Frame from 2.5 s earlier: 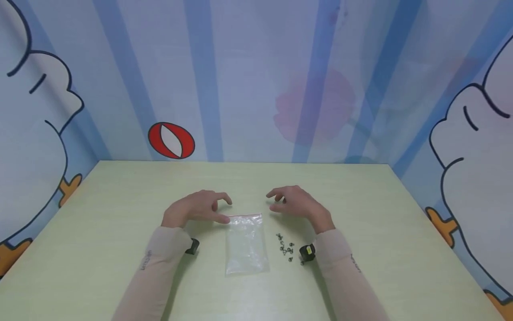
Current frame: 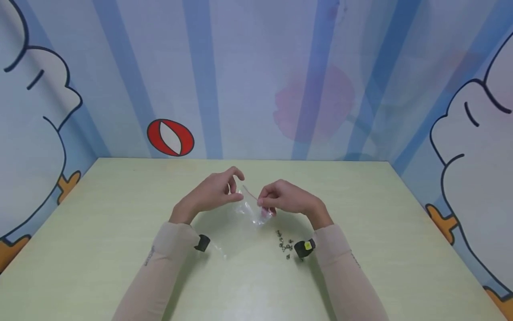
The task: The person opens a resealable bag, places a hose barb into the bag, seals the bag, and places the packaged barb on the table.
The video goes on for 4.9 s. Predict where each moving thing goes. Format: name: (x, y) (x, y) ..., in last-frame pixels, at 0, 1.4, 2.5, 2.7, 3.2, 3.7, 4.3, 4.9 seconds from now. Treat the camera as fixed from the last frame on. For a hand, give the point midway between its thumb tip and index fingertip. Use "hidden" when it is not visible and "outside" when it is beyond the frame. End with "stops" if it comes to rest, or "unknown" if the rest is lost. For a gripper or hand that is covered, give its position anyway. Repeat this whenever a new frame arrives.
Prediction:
clear resealable plastic bag: (242, 217) (254, 195) (252, 192) (251, 190) (253, 191) (255, 190) (253, 199) (255, 210)
left hand: (244, 188) (255, 195) (254, 195) (254, 196) (252, 195) (247, 193) (249, 194) (254, 206)
right hand: (259, 202) (256, 197) (254, 194) (254, 194) (256, 193) (265, 191) (260, 198) (263, 207)

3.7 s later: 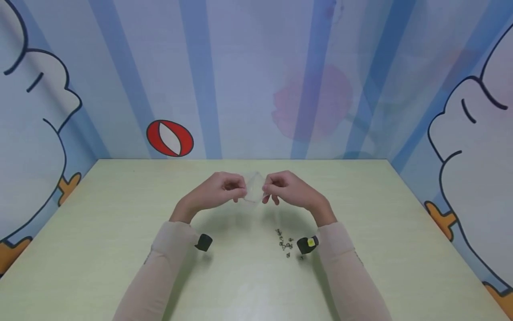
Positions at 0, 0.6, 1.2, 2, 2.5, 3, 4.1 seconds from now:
clear resealable plastic bag: (254, 189) (252, 198) (255, 209) (252, 223) (253, 225) (251, 225) (249, 227)
left hand: (246, 192) (248, 194) (253, 206) (250, 219) stops
right hand: (264, 190) (259, 197) (263, 206) (266, 217) (268, 217) (275, 224) (276, 223)

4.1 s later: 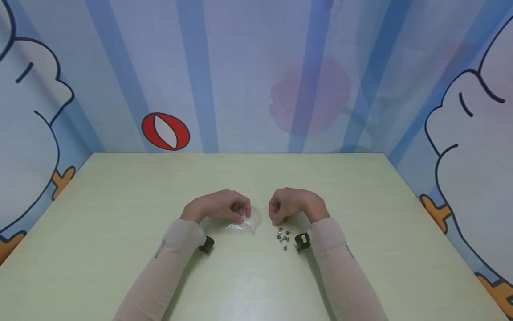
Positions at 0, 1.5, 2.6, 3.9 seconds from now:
small metal hose barb: (273, 223) (255, 212) stops
right hand: (273, 218) (257, 207) (257, 210) (271, 214)

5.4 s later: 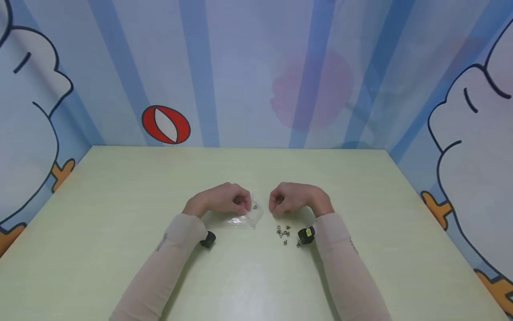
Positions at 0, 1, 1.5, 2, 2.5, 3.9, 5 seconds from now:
small metal hose barb: (273, 212) (255, 207) (256, 210) (256, 210) (254, 206) stops
small metal hose barb: (279, 227) (279, 227) (279, 227) (279, 227) (279, 227) (279, 227) (266, 206)
right hand: (274, 209) (257, 202) (258, 205) (259, 205) (263, 204) (275, 224) (267, 204)

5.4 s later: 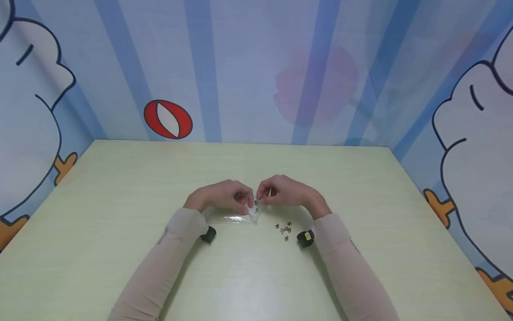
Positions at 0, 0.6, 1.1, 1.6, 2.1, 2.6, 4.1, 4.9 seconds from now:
small metal hose barb: (289, 223) (289, 223) (289, 223) (289, 223) (289, 223) (289, 223) (273, 204) (257, 205)
right hand: (260, 198) (260, 201) (261, 202) (268, 201) (282, 212) (284, 219) (273, 202) (258, 202)

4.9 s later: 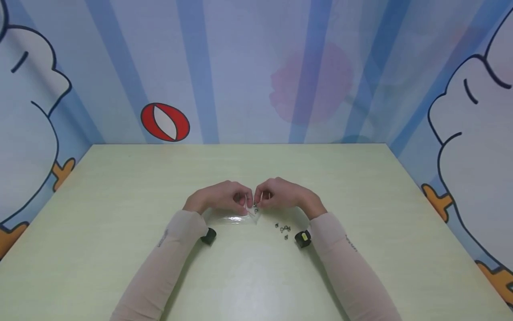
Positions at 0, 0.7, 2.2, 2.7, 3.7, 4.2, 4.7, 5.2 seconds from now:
small metal hose barb: (277, 225) (277, 225) (277, 225) (275, 224) (272, 217) (261, 204) (257, 205) (257, 208)
right hand: (258, 202) (259, 203) (273, 219) (273, 219) (273, 214) (265, 203) (261, 203) (261, 201)

